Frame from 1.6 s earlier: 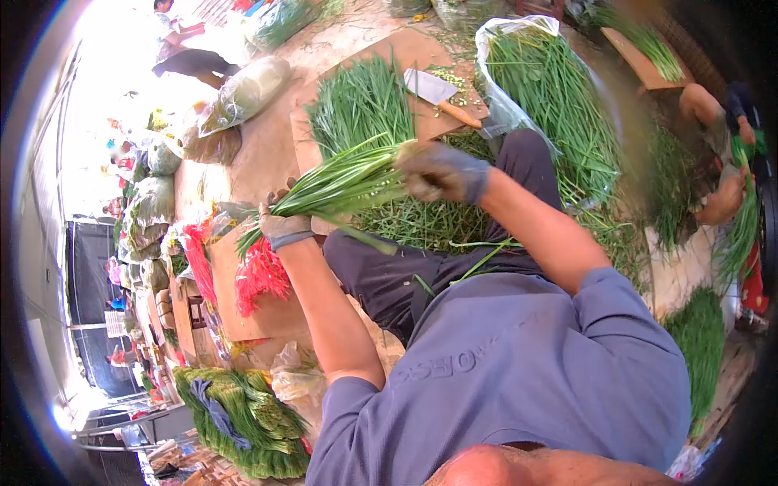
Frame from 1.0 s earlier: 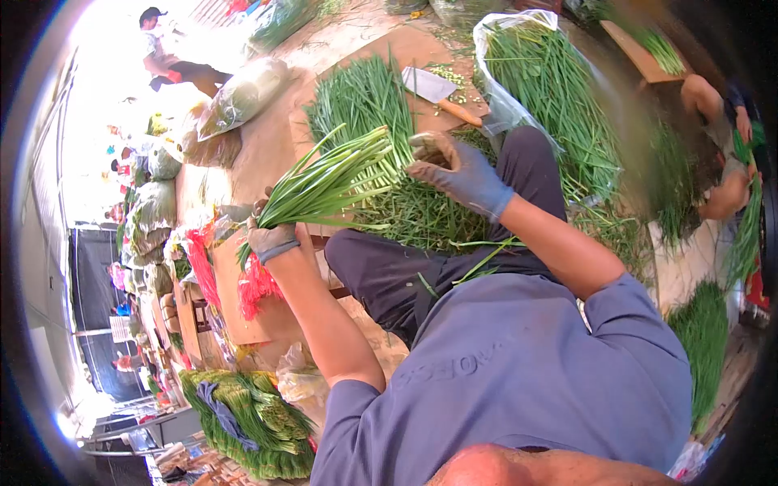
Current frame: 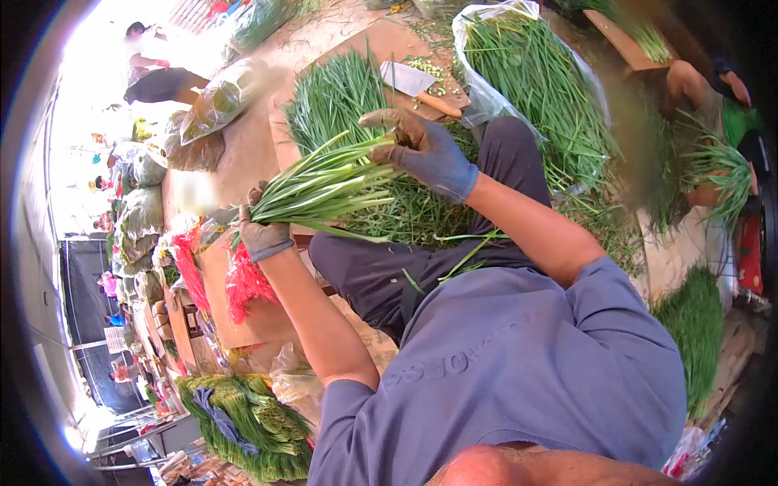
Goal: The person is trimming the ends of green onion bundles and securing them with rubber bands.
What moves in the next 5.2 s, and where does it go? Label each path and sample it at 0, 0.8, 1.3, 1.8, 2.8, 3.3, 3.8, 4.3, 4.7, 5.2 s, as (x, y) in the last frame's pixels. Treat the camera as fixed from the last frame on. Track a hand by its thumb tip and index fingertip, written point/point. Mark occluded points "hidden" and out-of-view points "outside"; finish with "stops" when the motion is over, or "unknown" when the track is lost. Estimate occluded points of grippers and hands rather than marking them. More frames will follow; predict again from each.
small bunch of green onions: (316, 190) (283, 212) (280, 225) (294, 217) (274, 197) (248, 192) (309, 138) (296, 198) (288, 212) (271, 207)
left hand: (243, 206)/(249, 196) (208, 229)/(210, 210) (202, 223)/(208, 199) (209, 212)/(218, 194) (204, 225)/(211, 218) (181, 201)/(191, 197) (196, 208)/(204, 179) (275, 206)/(309, 152) (247, 204)/(249, 169) (254, 202)/(259, 174)
right hand: (375, 156)/(364, 127) (425, 175)/(421, 152) (382, 204)/(391, 195) (396, 174)/(408, 167) (380, 241)/(390, 241) (354, 216)/(309, 152) (350, 190)/(346, 174) (338, 217)/(343, 246) (398, 204)/(392, 216) (378, 217)/(380, 213)

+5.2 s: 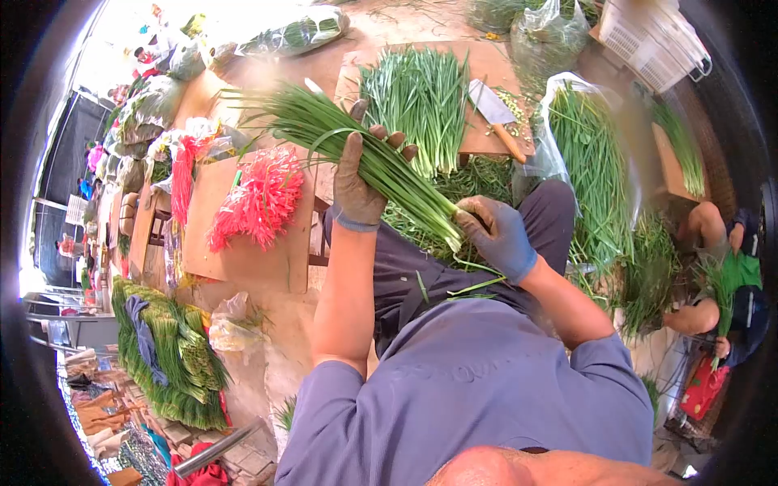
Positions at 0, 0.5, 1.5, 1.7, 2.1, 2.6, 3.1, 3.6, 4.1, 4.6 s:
small bunch of green onions: (362, 152) (369, 134) (424, 134) (431, 132) (390, 166) (408, 182) (502, 56) (416, 110) hidden hidden
left hand: (350, 137)/(365, 114) (408, 137)/(416, 144) (466, 170)/(462, 161) (455, 168)/(453, 162) (400, 148)/(402, 148) (391, 144)/(395, 140) (309, 113)/(315, 107) (385, 118)/(366, 123) (400, 127)/(378, 113) (407, 111)/(380, 117)
right hand: (462, 216)/(460, 213) (499, 180)/(466, 181) (449, 129)/(445, 134) (452, 130)/(449, 134) (484, 213)/(489, 230) (446, 249)/(435, 225) (491, 83)/(492, 83) (413, 144)/(445, 126) (431, 156)/(439, 153) (441, 130)/(458, 120)

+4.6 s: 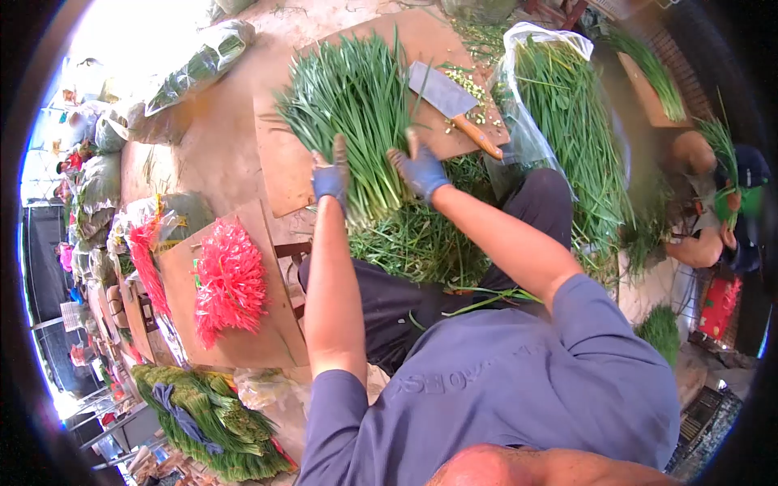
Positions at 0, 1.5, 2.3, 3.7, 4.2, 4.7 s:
left hand: (343, 138)/(315, 149) (339, 167)/(305, 169) (251, 351)/(246, 344) (222, 317)/(213, 311) (205, 304)/(200, 295) (208, 286)/(202, 279)
right hand: (391, 151)/(409, 128) (420, 147)/(426, 123) (460, 235)/(453, 237) (464, 250)/(457, 244) (282, 275)/(292, 273) (244, 240)/(251, 244)

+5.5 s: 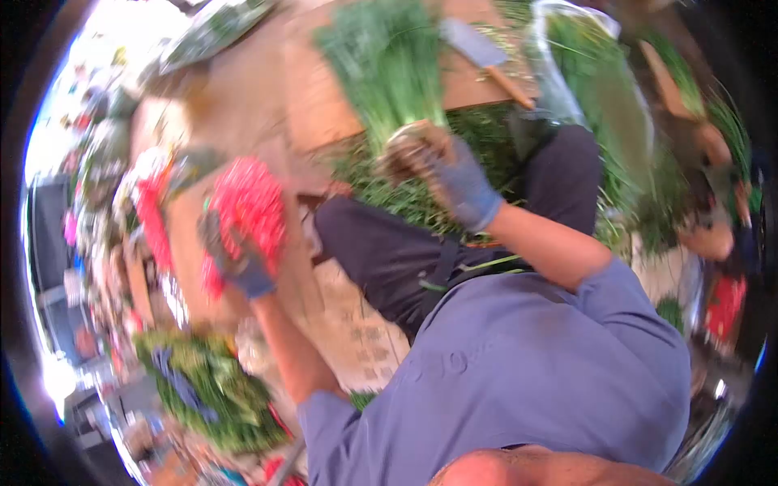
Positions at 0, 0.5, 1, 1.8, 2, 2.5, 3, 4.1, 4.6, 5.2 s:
red plastic tie: hidden hidden (269, 110) (425, 129) (434, 138) (453, 157) (444, 177) (462, 69) (384, 66) (361, 96)
left hand: (232, 226)/(216, 211) (274, 295)/(271, 283) (277, 273)/(273, 260) (321, 225)/(335, 173) (331, 220)/(334, 156) (374, 185)/(379, 167) (368, 198)/(360, 197) (341, 113)/(341, 116) (370, 82)/(369, 82) (358, 98)/(354, 96)
right hand: (400, 151)/(392, 148) (284, 181)/(275, 166) (277, 110)/(282, 116) (508, 59)/(469, 77) (520, 75)/(483, 91) (506, 101)/(481, 115) (479, 157)/(475, 163) (459, 70)/(459, 77) (394, 73)/(396, 75) (373, 99)/(376, 95)

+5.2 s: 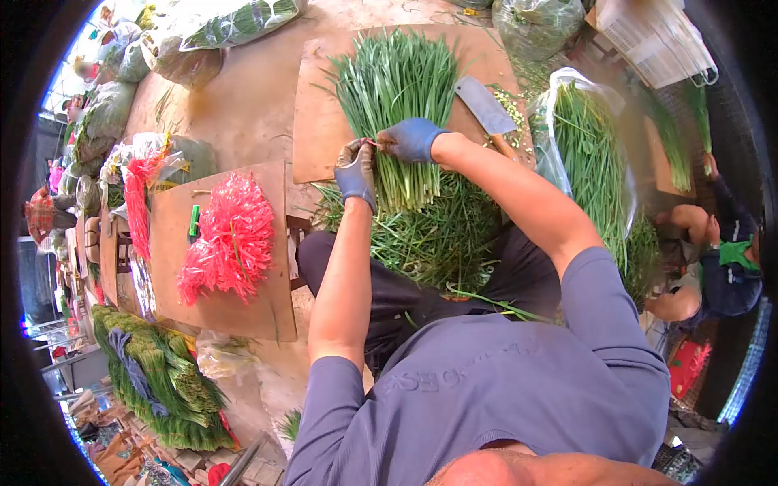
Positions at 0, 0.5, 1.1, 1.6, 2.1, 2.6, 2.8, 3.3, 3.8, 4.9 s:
large bundle of green onions: (396, 112) (396, 112) (396, 112) (396, 112) (399, 102) (399, 114) (396, 116) (392, 57) (394, 48) (448, 119)
red plastic tie: (371, 143) (373, 145) (382, 143) (394, 137) (400, 142) (422, 143) (415, 145) (416, 134) hidden (411, 152)
left hand: (366, 144)/(363, 140) (366, 145)/(364, 136) (381, 135)/(373, 139) (391, 121)/(386, 125) (424, 160)/(373, 129) (412, 143)/(354, 127) (363, 105)/(377, 115) (407, 71)/(389, 61) (391, 103)/(383, 85) (352, 129)/(348, 118)
right hand: (382, 151)/(385, 146) (379, 147)/(382, 144) (384, 151)/(395, 139) (394, 137)/(397, 131) (398, 124)/(397, 128) (456, 121)/(449, 122) (462, 110)/(454, 114) (415, 74)/(419, 61) (408, 131)/(401, 94) (425, 174)/(420, 146)

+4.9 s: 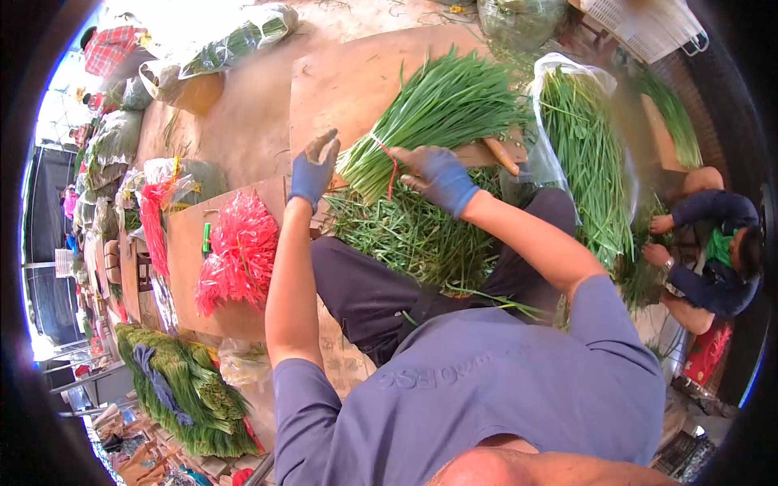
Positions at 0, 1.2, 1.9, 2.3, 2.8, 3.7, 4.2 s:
large bundle of green onions: (428, 122) (420, 86) (398, 95) (372, 115) (394, 146) hidden hidden
red plastic tie: (389, 158) (377, 95) (346, 147) (374, 178) (387, 205) hidden hidden
cleaver with wooden handle: (492, 143) (492, 143) (492, 143) (482, 111) (488, 115) (503, 123) (503, 123)
left hand: (335, 143)/(332, 132) (372, 149)/(352, 118) (355, 146)/(340, 130) (348, 179)/(382, 174) (366, 206)/(398, 204) unknown
right hand: (406, 177)/(397, 151) (360, 84)/(354, 102) (389, 167)/(387, 154) (487, 146)/(488, 124) (466, 95)/(468, 81) (441, 112)/(451, 109) (444, 121)/(448, 133)

